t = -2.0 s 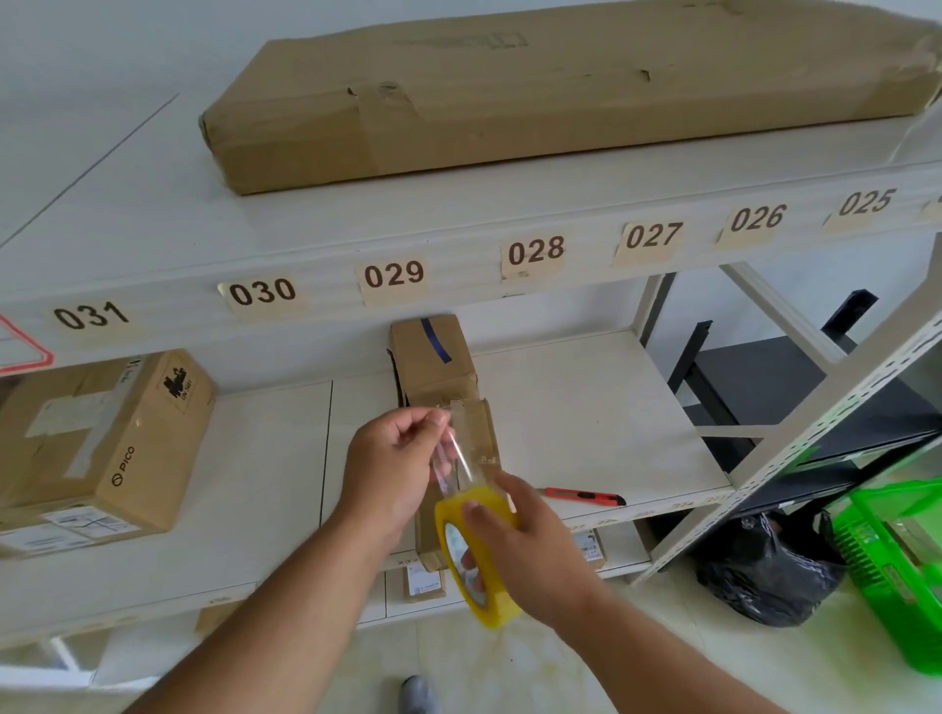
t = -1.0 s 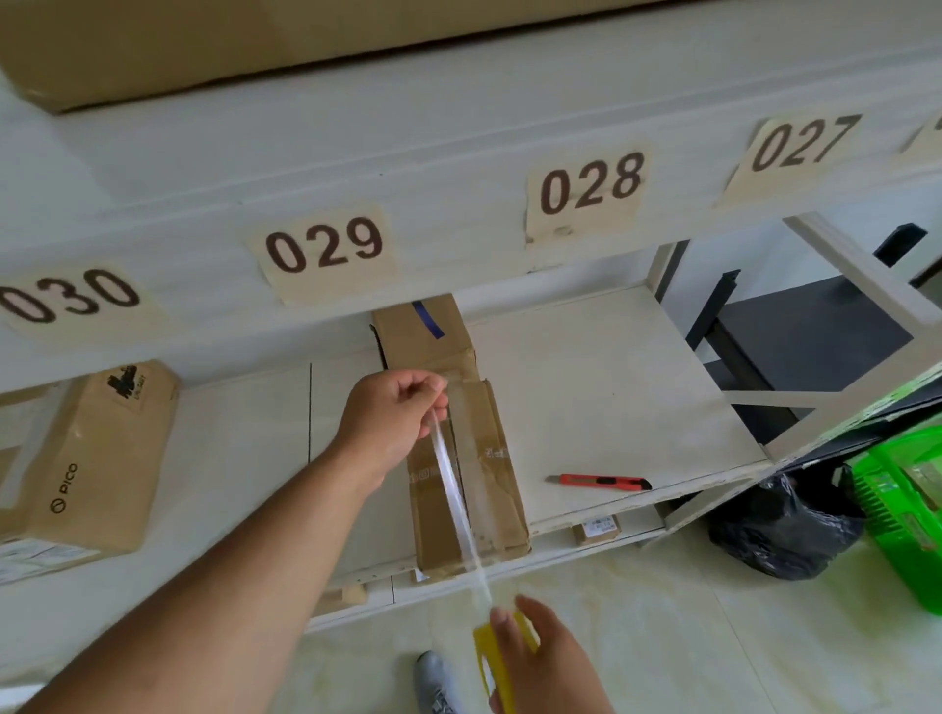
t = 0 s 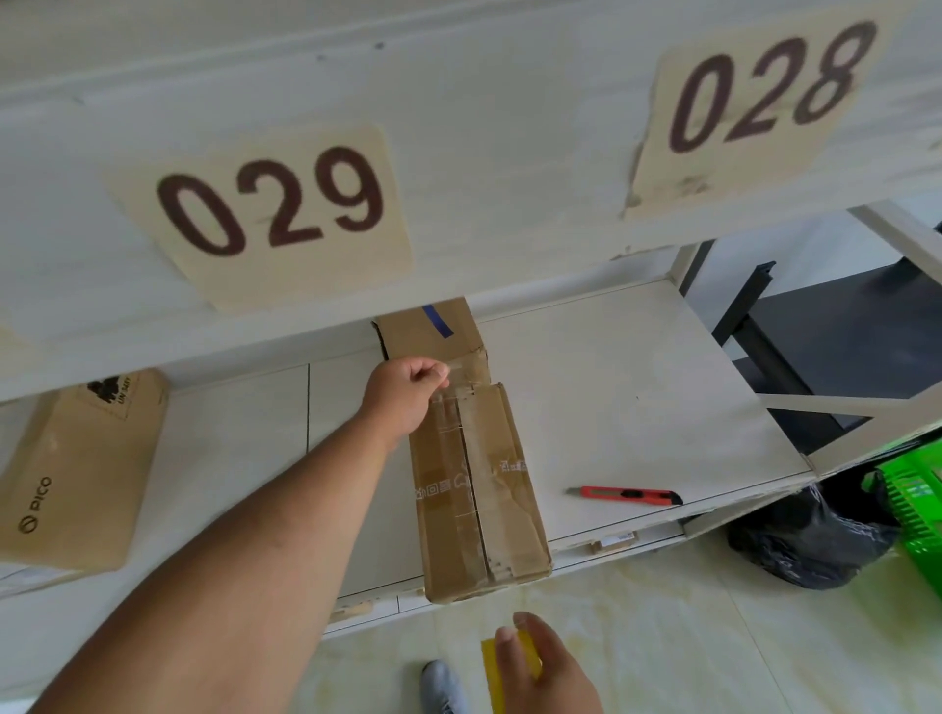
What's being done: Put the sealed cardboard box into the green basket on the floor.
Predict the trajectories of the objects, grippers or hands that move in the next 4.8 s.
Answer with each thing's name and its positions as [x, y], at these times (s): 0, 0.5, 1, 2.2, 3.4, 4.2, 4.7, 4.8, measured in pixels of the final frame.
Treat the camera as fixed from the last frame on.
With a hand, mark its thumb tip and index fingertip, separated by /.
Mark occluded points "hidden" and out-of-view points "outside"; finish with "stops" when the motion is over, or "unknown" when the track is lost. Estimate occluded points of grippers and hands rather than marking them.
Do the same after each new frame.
yellow roll of packing tape: [505, 673] [508, 660] [510, 647] [508, 627] [525, 664] [511, 650] stops
left hand: [442, 368]/[449, 372] [445, 371]/[453, 372] [447, 379]/[453, 383] [472, 386]/[464, 405] [442, 581]/[500, 545] [507, 606]/[503, 586] [516, 591]/[512, 587] [516, 593]/[511, 586]
right hand: [515, 606]/[521, 591] [519, 595]/[525, 583] [513, 586]/[524, 586] [509, 568]/[522, 564] [497, 570]/[515, 568] [560, 581]/[558, 602] [635, 494]/[629, 490] [632, 487]/[633, 490]

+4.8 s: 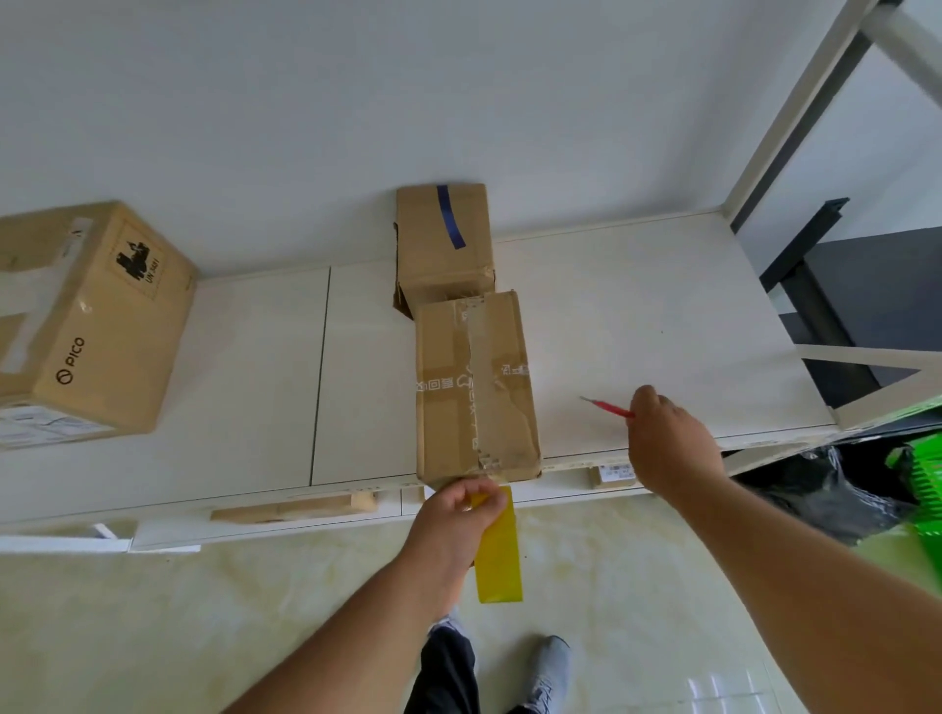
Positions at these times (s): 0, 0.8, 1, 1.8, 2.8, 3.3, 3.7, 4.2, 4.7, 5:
yellow roll of packing tape: [496, 546] [517, 551] [495, 561] [496, 581] [497, 580] [493, 580] [496, 577] [500, 569] [500, 569] [480, 581]
red utility knife: [624, 414] [516, 454] [514, 455] [516, 451] [528, 484] [518, 493] [520, 487] [526, 480] [523, 477] [609, 469]
left hand: [508, 496]/[504, 489] [506, 496]/[507, 489] [503, 504]/[508, 488] [496, 495]/[502, 498] [497, 491]/[501, 497] [489, 488]/[495, 500] [494, 494]/[498, 498] [496, 485]/[503, 491] [499, 481]/[507, 497] [494, 504]/[498, 512]
right hand: [641, 416]/[642, 418] [508, 462]/[523, 468] [509, 462]/[524, 470] [511, 459]/[522, 467] [533, 483]/[533, 479] [524, 487]/[526, 488] [527, 486]/[523, 480] [574, 511]/[559, 501] [555, 471]/[542, 467] [649, 468]/[627, 462]

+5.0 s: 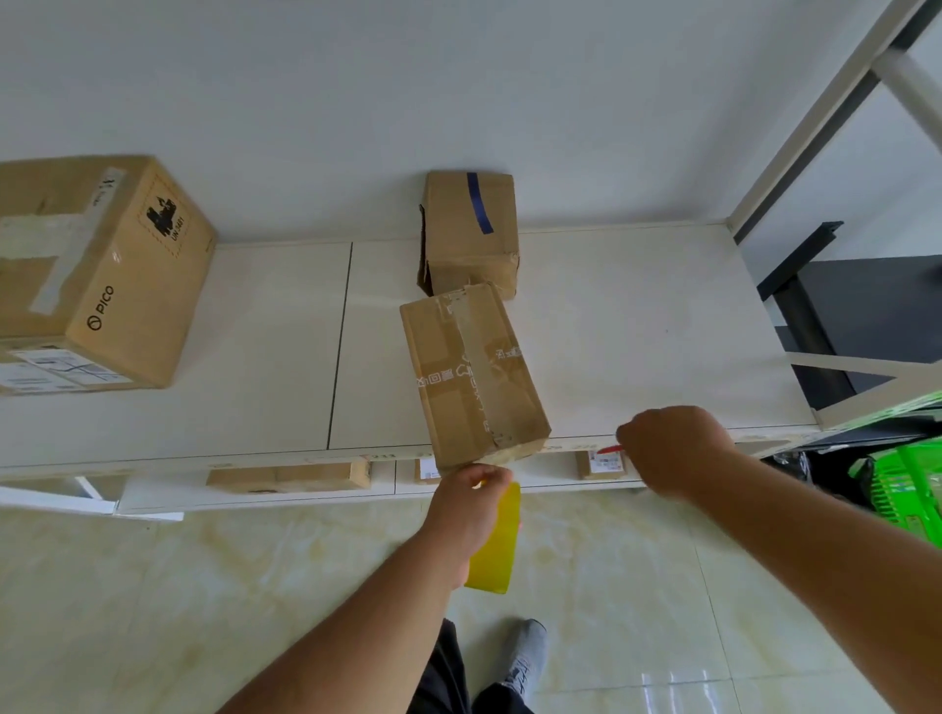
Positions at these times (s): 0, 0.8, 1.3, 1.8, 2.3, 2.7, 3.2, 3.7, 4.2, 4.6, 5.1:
yellow roll of packing tape: [496, 539] [447, 503] [459, 532] [453, 481] [562, 460] [518, 550] [232, 709] [169, 697] [247, 639] [245, 621] [232, 626]
cardboard box with white print and clear tape: [474, 377] [459, 344] [464, 346] [451, 337] stops
red utility knife: [614, 449] [587, 400] stops
left hand: [513, 470]/[515, 479] [477, 441]/[483, 451] [471, 470]/[477, 471] [449, 413]/[465, 400] [562, 368]/[599, 337] [509, 375]/[556, 362] [242, 428]/[295, 387] [76, 377]/[64, 346] [214, 461]/[265, 384] [236, 433]/[286, 370] [234, 435]/[282, 372]
right hand: [655, 446]/[634, 442] [460, 437]/[478, 410] [481, 433]/[485, 397] [522, 391]/[524, 394] [547, 430]/[597, 324] [493, 484]/[523, 343] [222, 546]/[200, 425] [182, 555]/[201, 456] [268, 499]/[236, 455] [262, 492]/[208, 443] [247, 492]/[167, 452]

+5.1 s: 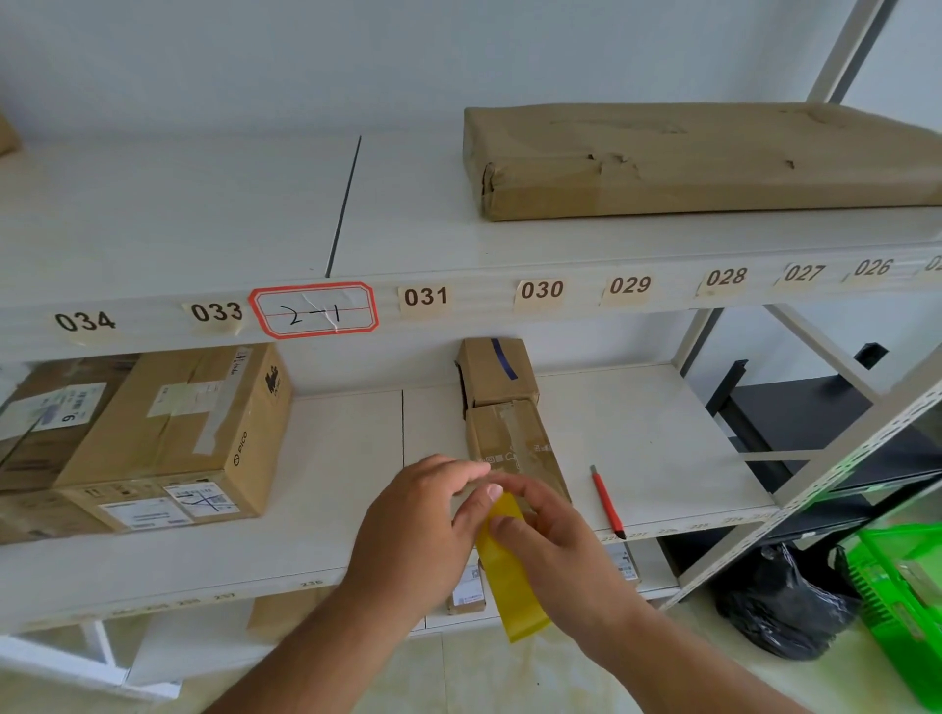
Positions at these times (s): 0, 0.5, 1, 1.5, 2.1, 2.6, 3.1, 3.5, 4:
yellow roll of packing tape: [511, 570] [505, 569] [473, 550] [445, 521] [341, 494] [348, 494] stops
cardboard box with white print and clear tape: [515, 452] [515, 452] [515, 452] [515, 452] [515, 452] [515, 452] [540, 464] [537, 465] [530, 467]
left hand: [494, 480]/[492, 455] [493, 489]/[498, 501] [450, 459]/[444, 468] [429, 479]/[462, 499] [364, 516]/[351, 513] [462, 485]/[437, 486] [498, 477]/[469, 469] [485, 480]/[459, 483] [488, 478]/[465, 497]
right hand: [492, 513]/[473, 486] [486, 523]/[482, 468] [468, 543]/[480, 460] [453, 496]/[450, 485] [544, 492]/[540, 496] [547, 519]/[545, 518] [542, 504]/[524, 478] [527, 519]/[513, 512] [514, 460]/[548, 419]

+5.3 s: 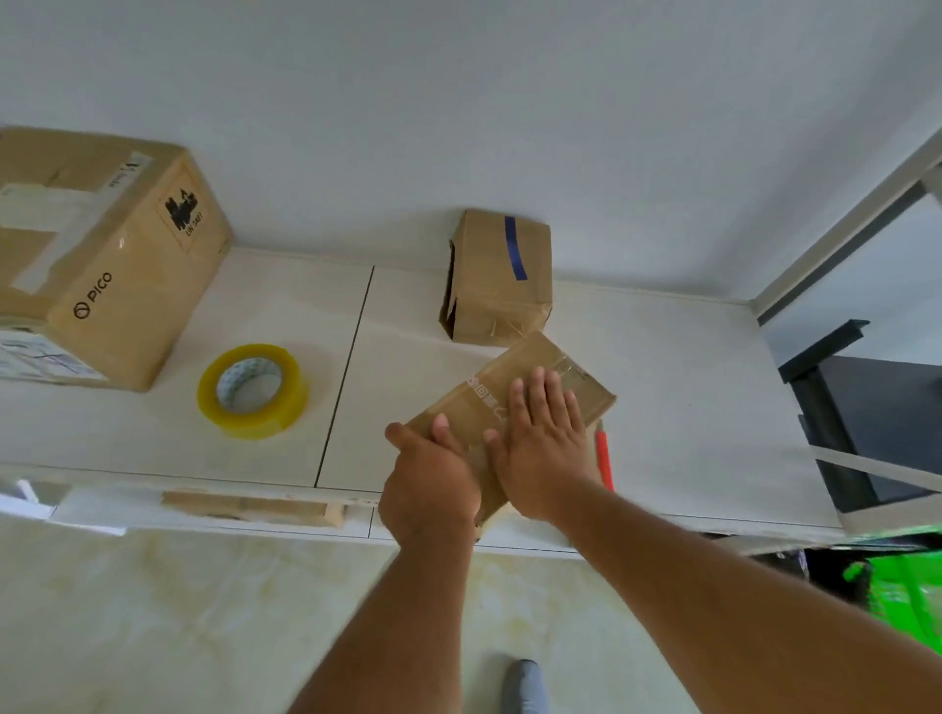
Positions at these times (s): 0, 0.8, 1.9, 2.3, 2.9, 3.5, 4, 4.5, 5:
right hand: [493, 422]/[523, 373] [491, 454]/[503, 401] [544, 364]/[581, 368] [492, 450]/[506, 403] [487, 481]/[477, 432] [533, 360]/[575, 362] [540, 350]/[573, 361] [498, 414]/[540, 369] [501, 481]/[464, 477]

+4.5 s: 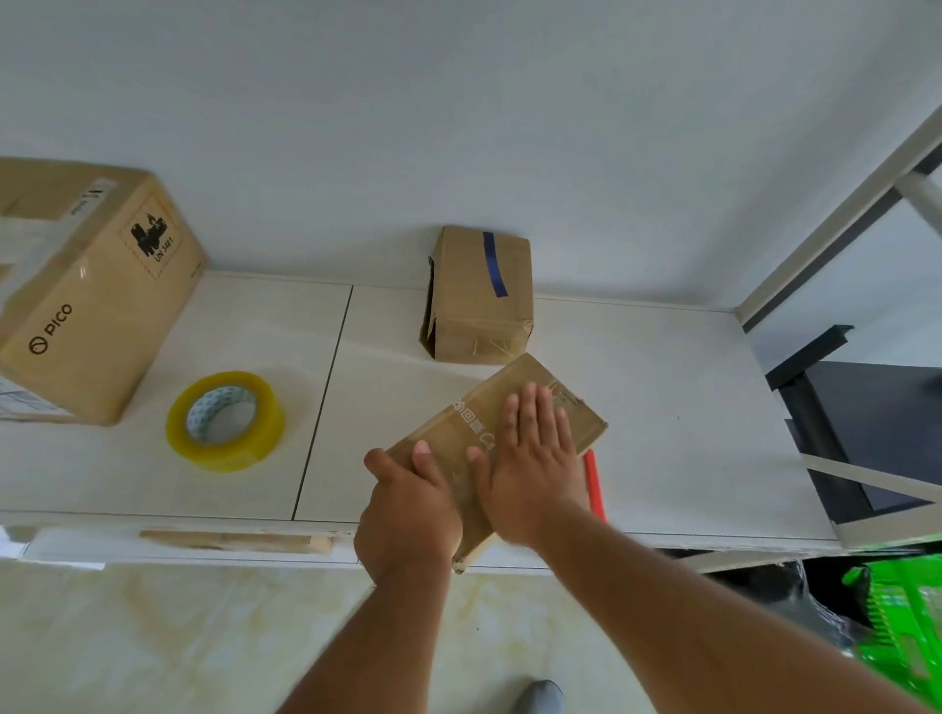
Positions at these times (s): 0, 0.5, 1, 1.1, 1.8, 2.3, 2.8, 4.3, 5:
cardboard box with white print and clear tape: [489, 446] [491, 448] [505, 470] [498, 486] outside hidden hidden hidden outside
left hand: [416, 443]/[386, 461] [414, 444]/[389, 466] [426, 455]/[417, 460] [425, 463]/[414, 492] outside unknown
right hand: [478, 437]/[521, 388] [481, 512]/[443, 507] [492, 566]/[482, 577] [513, 567]/[498, 576] outside unknown

